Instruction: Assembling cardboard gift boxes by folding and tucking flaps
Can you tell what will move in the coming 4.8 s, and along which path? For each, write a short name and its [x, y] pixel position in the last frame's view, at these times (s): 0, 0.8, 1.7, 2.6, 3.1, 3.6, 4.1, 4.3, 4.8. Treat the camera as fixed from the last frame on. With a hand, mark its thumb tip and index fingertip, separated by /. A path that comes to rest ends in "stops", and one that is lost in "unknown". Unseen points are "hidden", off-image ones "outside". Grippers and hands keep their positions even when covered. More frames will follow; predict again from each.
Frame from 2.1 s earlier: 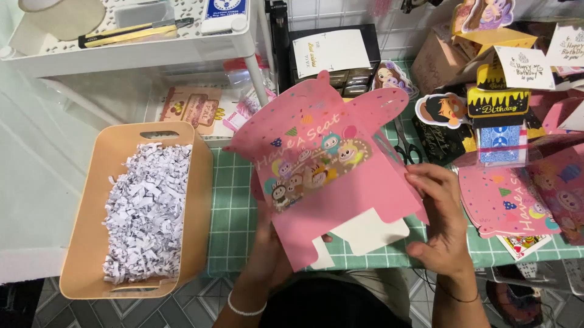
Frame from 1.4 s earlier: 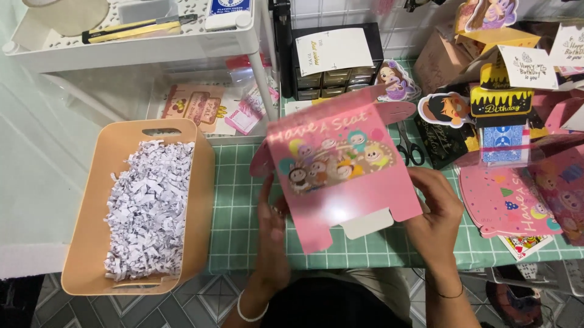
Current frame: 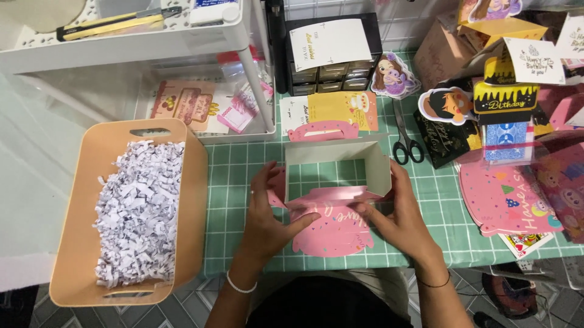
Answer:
pink cardboard gift box: [333, 187] [332, 184] [334, 184] [337, 205] [333, 192] [329, 198] [328, 199] [328, 197] [329, 194]
left hand: [319, 214]/[270, 163] [318, 220]/[296, 179] [293, 211]/[281, 195] [354, 265]/[312, 202] [298, 214]/[272, 156] [323, 247]/[264, 191] [297, 217]/[255, 168] [305, 212]/[291, 172] [302, 205]/[280, 180]
right hand: [358, 207]/[384, 158] [360, 206]/[385, 162] [417, 162]/[414, 138] [387, 227]/[370, 196] [386, 231]/[382, 233] [398, 183]/[389, 175] [379, 149]/[389, 128] [363, 140]/[371, 119] [367, 164]/[366, 132]

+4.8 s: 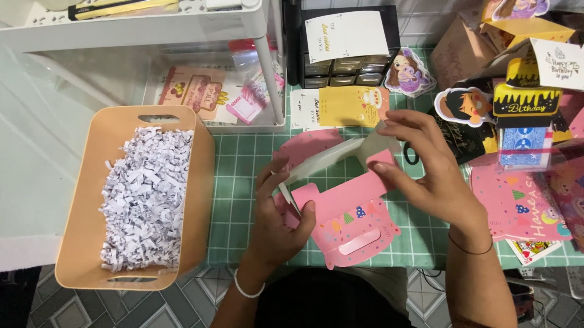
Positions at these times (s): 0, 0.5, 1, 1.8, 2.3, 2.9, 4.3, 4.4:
left hand: [310, 203]/[289, 177] [307, 205]/[311, 210] [324, 221]/[328, 219] [320, 227]/[326, 223] [318, 227]/[328, 224] [315, 225]/[328, 222] [297, 228]/[317, 229] [297, 230]/[315, 228]
right hand: [378, 165]/[380, 132] [380, 200]/[377, 188] [385, 202]/[377, 195] [389, 201]/[384, 193] [396, 197]/[385, 193] [351, 219]/[346, 213] [337, 227]/[326, 221] [334, 224]/[328, 220]

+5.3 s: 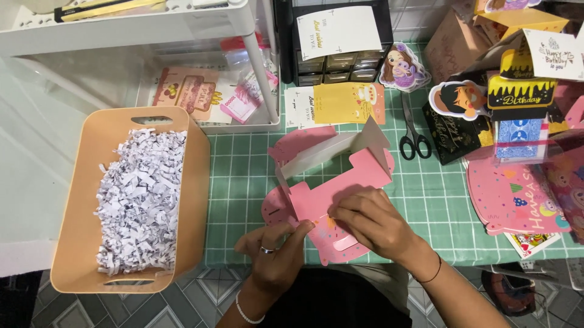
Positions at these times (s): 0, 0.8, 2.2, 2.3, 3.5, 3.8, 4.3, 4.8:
left hand: [289, 224]/[310, 228] [283, 228]/[309, 227] [290, 226]/[309, 226] [289, 227]/[307, 225] [288, 228]/[308, 226] [274, 230]/[305, 222] [291, 225]/[306, 223] [294, 224]/[308, 223]
right hand: [339, 219]/[334, 212] [347, 216]/[340, 210] [358, 208]/[351, 202] [360, 208]/[352, 201] [373, 199]/[368, 191] [381, 194]/[373, 190] [393, 185]/[381, 184] [400, 184]/[386, 178]

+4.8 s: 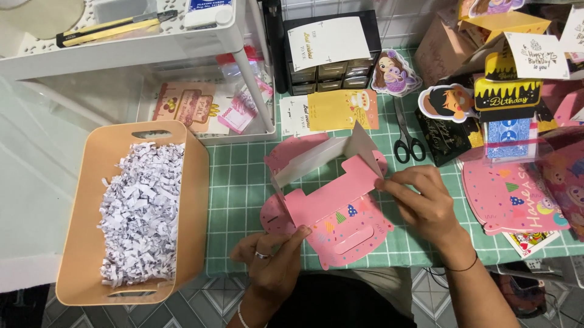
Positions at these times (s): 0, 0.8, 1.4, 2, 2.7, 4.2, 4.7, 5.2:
pink cardboard gift box: [329, 194] [327, 200] [326, 201] [324, 199] [325, 182] stops
left hand: [293, 231]/[306, 230] [318, 252]/[281, 223] [322, 242]/[293, 197] [310, 243]/[293, 206] [286, 228]/[300, 221] [306, 225]/[303, 200] [320, 225]/[301, 199] [311, 222]/[294, 211]
right hand: [394, 187]/[381, 182] [331, 244]/[320, 185] [317, 196]/[301, 171] [323, 180]/[313, 172] [333, 236]/[333, 227] [323, 230]/[327, 214] [326, 230]/[330, 216] [327, 236]/[337, 211]

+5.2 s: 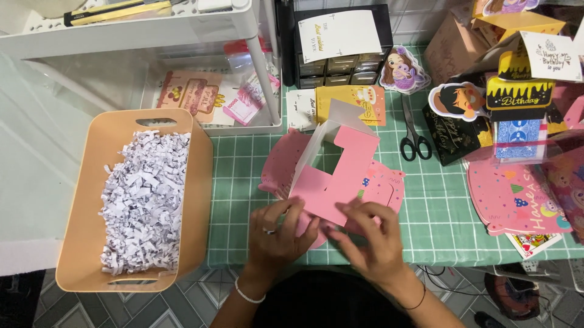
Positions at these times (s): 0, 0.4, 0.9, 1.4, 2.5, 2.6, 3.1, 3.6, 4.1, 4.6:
pink cardboard gift box: [332, 174] [333, 175] [328, 176] [319, 184] [329, 180] stops
left hand: [316, 216]/[301, 204] [344, 236]/[303, 241] [304, 221]/[293, 215] [278, 186]/[266, 161] [316, 228]/[309, 230] [324, 230]/[318, 226] [314, 231]/[317, 224] stops
right hand: [333, 230]/[345, 205] [397, 150]/[400, 120] [388, 176]/[381, 162] [328, 247]/[343, 226] [344, 227]/[348, 232] [342, 226]/[336, 228] [342, 232]/[332, 222] [374, 211]/[352, 183] [325, 231]/[332, 202] [321, 227]/[337, 204]

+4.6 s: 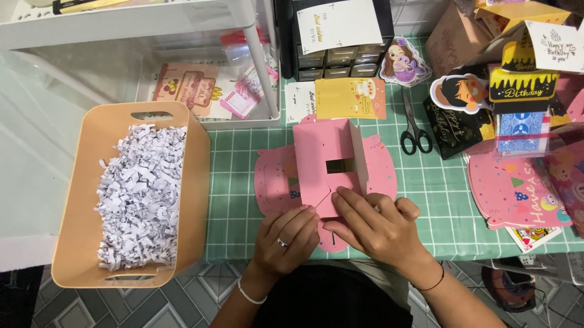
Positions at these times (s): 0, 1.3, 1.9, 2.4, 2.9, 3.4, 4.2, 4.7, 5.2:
left hand: [315, 223]/[316, 218] [314, 222]/[317, 218] [314, 222]/[317, 218] [313, 223]/[317, 218] [329, 216]/[304, 183] [341, 221]/[309, 182] [313, 214]/[319, 218] [302, 211]/[321, 215] [303, 211]/[315, 217]
right hand: [321, 221]/[338, 198] [320, 210]/[337, 200] [321, 212]/[338, 200] [322, 211]/[339, 202] [352, 204]/[374, 157] [381, 208]/[375, 155] [350, 226]/[346, 216] [347, 225]/[345, 216] [361, 219]/[358, 215]

